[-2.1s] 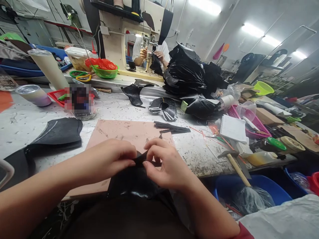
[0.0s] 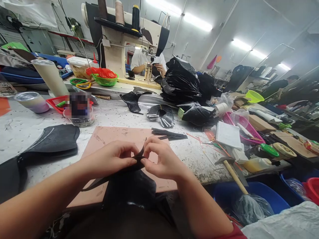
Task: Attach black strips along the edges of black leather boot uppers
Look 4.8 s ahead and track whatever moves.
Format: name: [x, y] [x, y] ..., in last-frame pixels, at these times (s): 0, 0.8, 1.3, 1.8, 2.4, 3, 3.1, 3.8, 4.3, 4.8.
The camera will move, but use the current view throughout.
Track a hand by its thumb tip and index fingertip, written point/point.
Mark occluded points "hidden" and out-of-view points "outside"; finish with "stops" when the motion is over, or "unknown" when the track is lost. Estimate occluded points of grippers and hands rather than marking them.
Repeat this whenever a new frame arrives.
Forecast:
black leather boot upper: [130, 187] [130, 186] [130, 132] [130, 99] stops
bundle of black strips: [169, 134] [169, 134] [169, 134] [160, 124] [167, 122] [167, 124] [167, 124] [162, 124] [162, 125] [160, 127]
left hand: [138, 161]/[137, 162] [130, 162]/[137, 163] unknown
right hand: [143, 162]/[148, 162] [138, 156]/[146, 149] [135, 97]/[135, 97] [164, 129]/[163, 128] [166, 131]/[168, 130] [166, 129]/[168, 130] [167, 130]/[167, 130] [164, 134]/[163, 136] [165, 134]/[165, 137] [165, 135]/[165, 137]

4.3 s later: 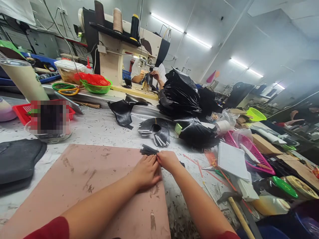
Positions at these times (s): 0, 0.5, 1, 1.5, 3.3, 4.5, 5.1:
black leather boot upper: [16, 161] [16, 161] [16, 161] [16, 161] [16, 161] outside [96, 161]
bundle of black strips: [154, 153] [153, 155] [159, 153] [156, 152] [167, 164] [162, 171] [162, 171]
thin black strip: hidden hidden hidden hidden [198, 186] outside outside
thin black strip: hidden hidden hidden hidden [204, 181] outside outside
left hand: [162, 177]/[159, 162] [163, 181]/[159, 165] [162, 176]/[159, 162] [162, 175]/[160, 161] [163, 143]/[163, 137] outside [100, 150]/[105, 156]
right hand: [159, 157]/[159, 159] [160, 158]/[160, 160] [161, 154]/[161, 155] [161, 155]/[160, 155] [200, 193]/[202, 184] outside [89, 184]/[97, 184]

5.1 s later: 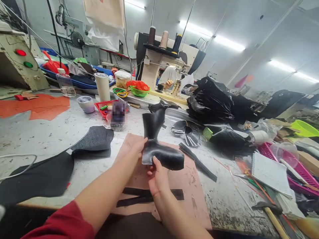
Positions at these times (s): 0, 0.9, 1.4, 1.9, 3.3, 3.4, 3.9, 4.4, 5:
black leather boot upper: [154, 142] [150, 163] [149, 165] [149, 163] [150, 161] [150, 161] [147, 162] [145, 162] [146, 165]
thin black strip: [151, 193] [154, 196] [152, 196] [153, 196] [151, 196] [152, 197] [148, 198] [132, 188] [128, 190]
left hand: [150, 136]/[153, 141] [112, 210]/[122, 211] [115, 213]/[121, 214] [119, 215]/[123, 213] [139, 207]/[144, 196] [138, 204]/[145, 195] [140, 207]/[144, 198] [134, 182]/[133, 179] [140, 185]/[137, 183]
right hand: [153, 156]/[154, 159] [138, 190]/[137, 195] unknown

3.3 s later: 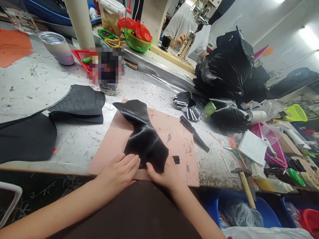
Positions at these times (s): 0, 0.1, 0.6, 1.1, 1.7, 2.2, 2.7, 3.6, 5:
thin black strip: [147, 163] [148, 165] [143, 165] [127, 157] [122, 159] [125, 161] [124, 160] [124, 158] [120, 157]
left hand: [134, 171]/[139, 162] [133, 169]/[140, 161] [135, 171]/[139, 164] [129, 151]/[128, 148] [136, 154]/[132, 151] [139, 156]/[134, 147] [142, 157]/[135, 147] [147, 157]/[142, 151] [145, 159]/[140, 160]
right hand: [148, 163]/[148, 155] [151, 162]/[150, 151] [149, 163]/[149, 155] [144, 156]/[142, 149] [141, 164]/[138, 153] [144, 164]/[140, 158] [146, 161]/[144, 153] [149, 160]/[146, 152] [151, 160]/[148, 160]

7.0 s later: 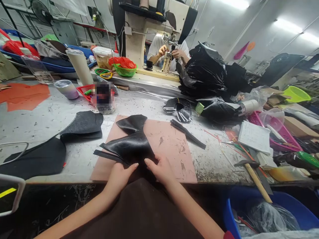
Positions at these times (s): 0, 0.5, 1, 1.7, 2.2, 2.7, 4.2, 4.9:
black leather boot upper: [134, 140] [133, 140] [134, 139] [134, 139] [133, 140] [134, 141] [138, 145] [138, 147]
left hand: [140, 163]/[135, 167] [141, 161]/[138, 163] [140, 161]/[139, 170] [140, 164]/[140, 165] [140, 164]/[139, 168] [140, 163]/[139, 160] [136, 164]/[132, 166] [136, 168]/[132, 166]
right hand: [145, 160]/[145, 162] [144, 160]/[145, 161] [145, 161]/[145, 163] [145, 161]/[146, 163] [145, 162]/[146, 166] [144, 166]/[142, 162] [170, 150]/[171, 155] [172, 151]/[174, 151]

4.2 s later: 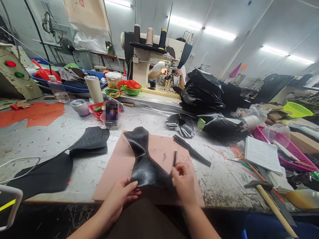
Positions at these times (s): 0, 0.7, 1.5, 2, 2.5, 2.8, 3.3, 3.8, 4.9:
black leather boot upper: [145, 161] [144, 163] [133, 167] [139, 173] [141, 203] [153, 201] [156, 200] [155, 201] [166, 202]
thin black strip: [174, 161] [172, 165] [122, 175] [70, 147] [136, 159] [146, 164] [148, 162] [148, 162] [153, 162]
left hand: [143, 182]/[138, 184] [141, 186]/[137, 184] [115, 177]/[112, 176] [71, 153]/[62, 150] [137, 170]/[135, 167] [141, 174]/[141, 168] [142, 177]/[146, 171] [141, 179]/[145, 171] [148, 182]/[150, 180]
right hand: [176, 168]/[177, 173] [178, 169]/[180, 169] [133, 168]/[129, 172] [126, 152]/[126, 154] [132, 190]/[135, 192] [145, 184]/[144, 188] [147, 179]/[149, 185] [147, 179]/[151, 185] [151, 183]/[155, 185]

